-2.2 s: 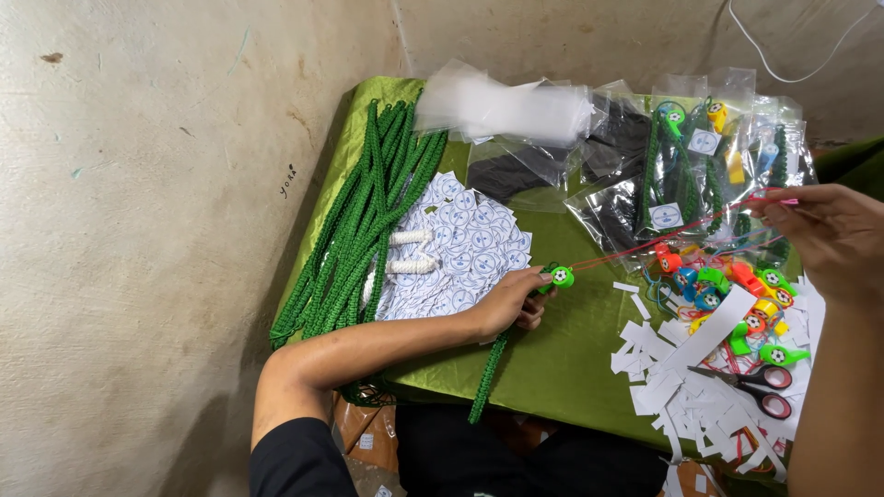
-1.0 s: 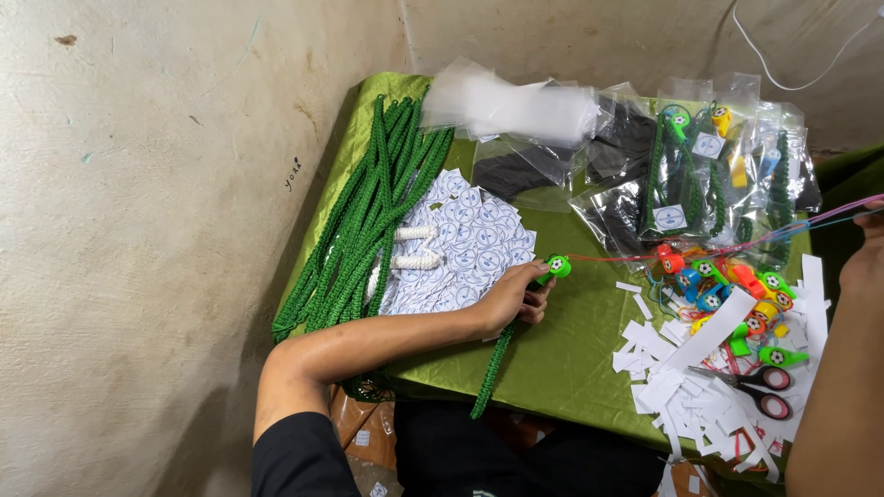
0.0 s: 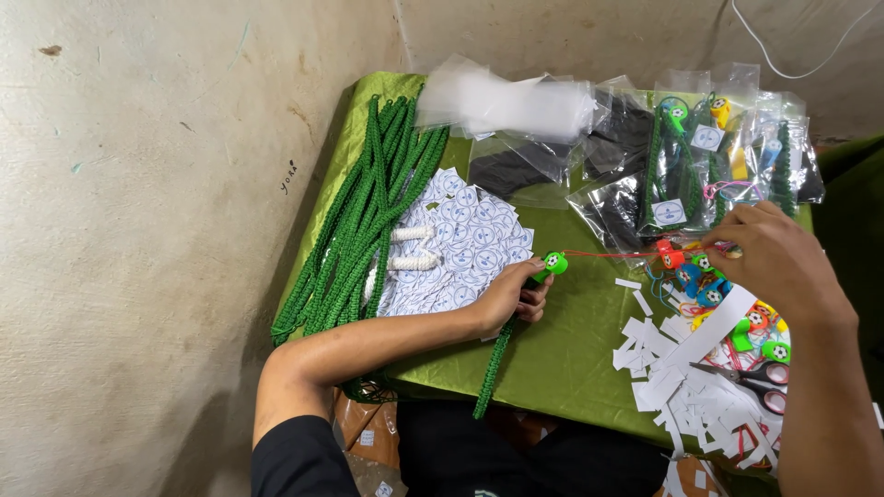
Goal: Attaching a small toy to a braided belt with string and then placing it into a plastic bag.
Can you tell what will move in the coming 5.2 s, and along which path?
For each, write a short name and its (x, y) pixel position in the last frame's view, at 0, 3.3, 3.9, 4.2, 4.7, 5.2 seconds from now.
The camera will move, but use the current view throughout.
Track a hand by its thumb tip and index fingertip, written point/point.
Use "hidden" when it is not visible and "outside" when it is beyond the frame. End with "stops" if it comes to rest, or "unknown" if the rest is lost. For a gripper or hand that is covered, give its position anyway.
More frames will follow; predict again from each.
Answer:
green braided belt: (501, 342) (470, 266) (472, 267) (472, 266) (431, 280) (442, 307)
green toy whistle with red string: (554, 264) (432, 149) (439, 151) (439, 148) (474, 159) (542, 207)
tangled pink and blue strings: (718, 193) (740, 188) (646, 223) (631, 225) (700, 222) (689, 240)
left hand: (543, 264)/(543, 285) (423, 154)/(437, 176) (429, 158)/(444, 177) (427, 155)/(444, 174) (472, 164)/(457, 164) (545, 218)/(539, 212)
right hand: (707, 251)/(706, 246) outside/(883, 180) (684, 219)/(694, 214) (641, 248)/(636, 242) (794, 247)/(788, 248) (762, 250)/(753, 249)

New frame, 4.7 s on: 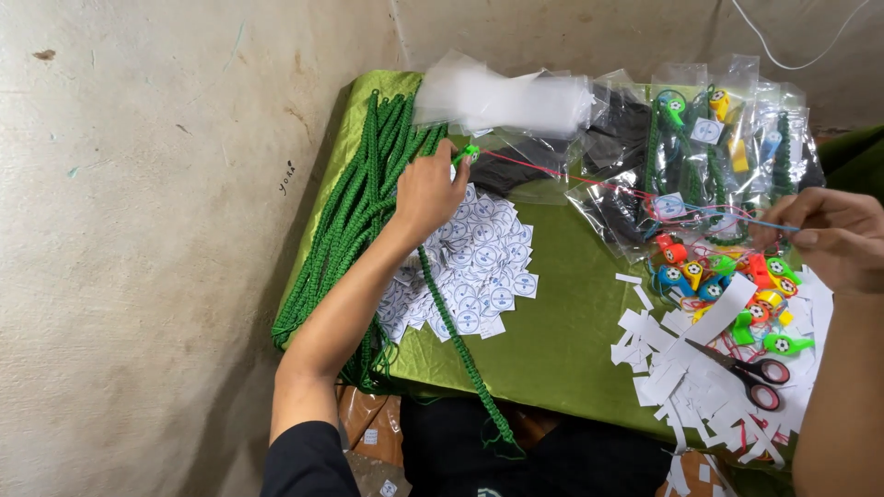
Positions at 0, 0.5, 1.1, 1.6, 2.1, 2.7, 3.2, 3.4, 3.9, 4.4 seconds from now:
green braided belt: (428, 276) (439, 303) (499, 304) (524, 293) (530, 287) (531, 282) stops
green toy whistle with red string: (468, 153) (536, 200) (485, 201) stops
tangled pink and blue strings: (698, 213) (686, 231) (688, 235) (688, 223) (683, 217) (685, 219) (689, 227) (689, 229) (656, 216) (645, 238)
left hand: (467, 159)/(452, 158) (541, 211)/(536, 205) (639, 254)/(643, 239) (636, 227)/(634, 223) (628, 214)/(641, 196) (630, 213)/(632, 209) (628, 211)/(631, 199) (629, 208)/(632, 197) (634, 210)/(646, 194) (645, 215)/(658, 191)
right hand: (793, 236)/(787, 237) (760, 239)/(751, 239) (799, 242)/(783, 243) (812, 230)/(798, 232) (792, 218)/(774, 220) (817, 207)/(806, 209) (867, 195)/(866, 211) (753, 194)/(759, 200) (674, 222)/(670, 209) (664, 227)/(658, 200)

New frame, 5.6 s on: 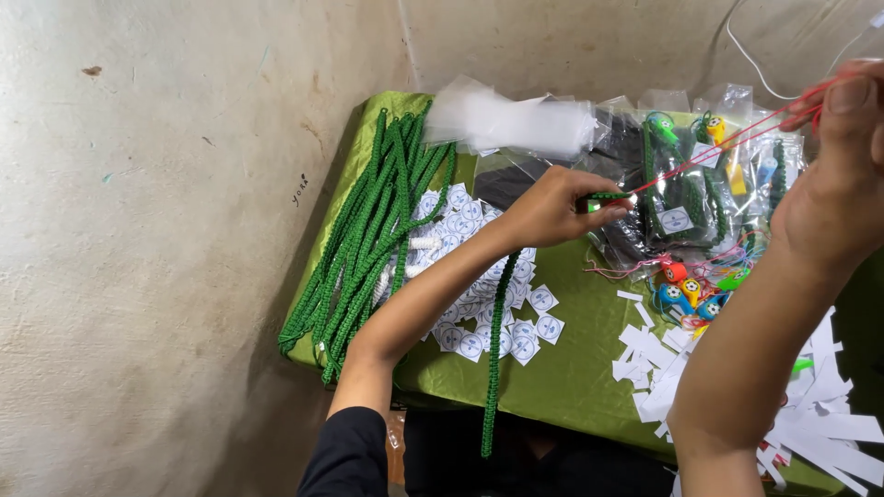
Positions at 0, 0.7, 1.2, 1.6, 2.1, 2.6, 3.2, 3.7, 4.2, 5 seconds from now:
green braided belt: (504, 280) (516, 277) (537, 272) (579, 291) (549, 270) (534, 262) (513, 278) (504, 283) (489, 288) (497, 288)
green toy whistle with red string: (594, 206) (668, 246) (619, 264) (647, 267) (614, 309) (560, 231) (603, 287) (597, 255) (572, 278) (565, 279)
left hand: (626, 216)/(632, 207) (589, 166)/(620, 178) (610, 133)/(654, 124) (710, 160)/(712, 128) (654, 148)/(654, 138) (643, 147)/(647, 132) (635, 139)/(647, 119) (637, 153)/(651, 113) (627, 180)/(626, 188) (644, 211)/(633, 226)
right hand: (849, 88)/(840, 76) (838, 86)/(879, 66) (736, 108)/(760, 97) (724, 141)/(757, 123) (700, 155)/(692, 121) (629, 159)/(643, 142) (655, 133)/(659, 130) (650, 131)/(657, 125) (639, 178)/(650, 145) (649, 221)/(673, 203)

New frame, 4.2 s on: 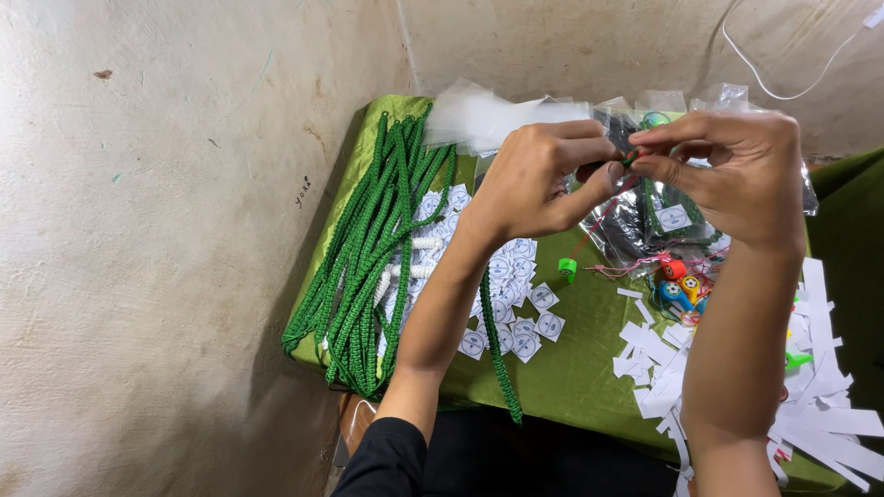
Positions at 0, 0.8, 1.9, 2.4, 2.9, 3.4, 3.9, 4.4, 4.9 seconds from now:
green braided belt: (485, 276) (492, 275) (480, 265) (481, 266) (490, 260) (493, 256) (496, 255) (519, 249) (517, 233)
green toy whistle with red string: (566, 268) (559, 268) (586, 174) (586, 148) (584, 144) (608, 121) (595, 139) (623, 130) (595, 75)
left hand: (616, 168)/(616, 177) (631, 196)/(623, 212) (585, 109)/(608, 124) (581, 109)/(598, 120) (580, 110)/(605, 123) (595, 122)/(599, 104) (578, 106)/(599, 122) (582, 107)/(600, 125) (553, 77)/(570, 66)
right hand: (629, 169)/(640, 137) (640, 210)/(663, 192) unknown

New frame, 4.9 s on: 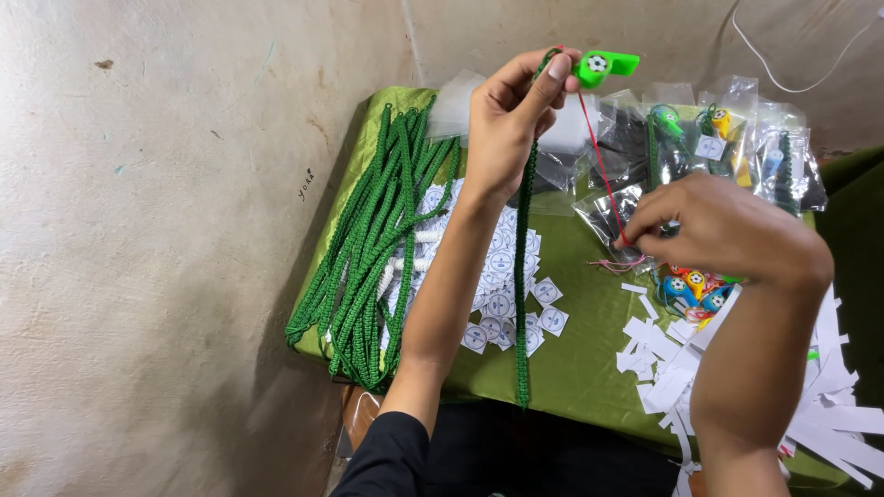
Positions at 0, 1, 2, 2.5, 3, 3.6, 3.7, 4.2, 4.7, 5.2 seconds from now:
green braided belt: (522, 228) (506, 251) (489, 264) (507, 255) (532, 246) (525, 244) (524, 245) (515, 249) (511, 250) (568, 135)
green toy whistle with red string: (604, 66) (639, 167) (659, 175) (649, 168) (648, 176) (640, 197) (637, 199) (644, 214) (643, 222) (839, 152)
left hand: (561, 68)/(578, 57) (636, 152)/(639, 146) (638, 162)/(639, 151) (643, 149)/(648, 133) (631, 142)/(640, 130) (632, 160)/(639, 144) (634, 163)/(638, 146) (647, 184)/(650, 165) (646, 186)/(651, 164) (599, 139)/(615, 105)

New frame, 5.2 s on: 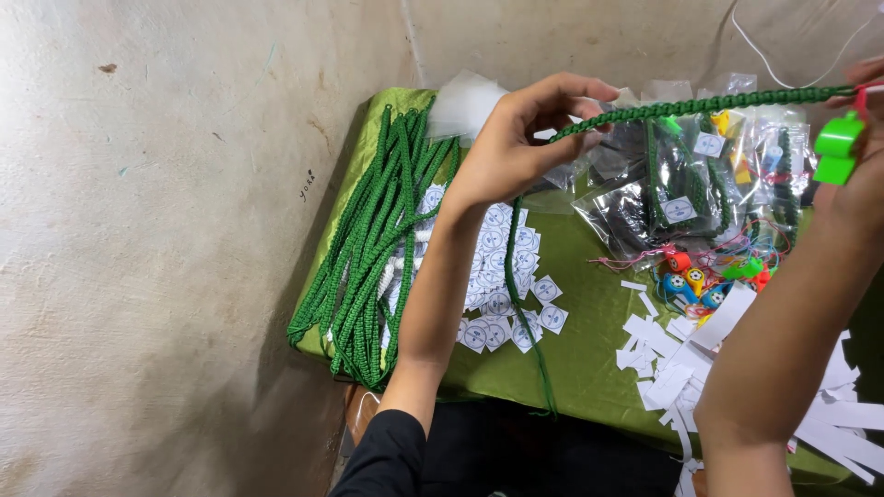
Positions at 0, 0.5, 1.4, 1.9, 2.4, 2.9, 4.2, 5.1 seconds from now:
green braided belt: (566, 133) (570, 49) (483, 135) (485, 153) (488, 159) (519, 167) (666, 127) (598, 229)
green toy whistle with red string: (837, 148) (844, 153) (545, 237) (533, 236) (532, 238) (573, 255) (706, 238) (638, 284)
clear plastic bag: hidden hidden hidden hidden hidden hidden (511, 115) (487, 131)
left hand: (595, 136)/(611, 102) (540, 78)/(551, 46) (452, 64)/(456, 71) (462, 86)/(445, 96) (455, 83)/(450, 57) (483, 85)/(487, 85) (511, 155)/(518, 147) (487, 62)/(488, 78)
right hand: outside/(858, 75) outside/(860, 97) (538, 217)/(534, 206) (533, 224)/(520, 207) (531, 229)/(518, 210) (530, 192)/(515, 204) (655, 133)/(657, 146) (585, 221)/(611, 242)

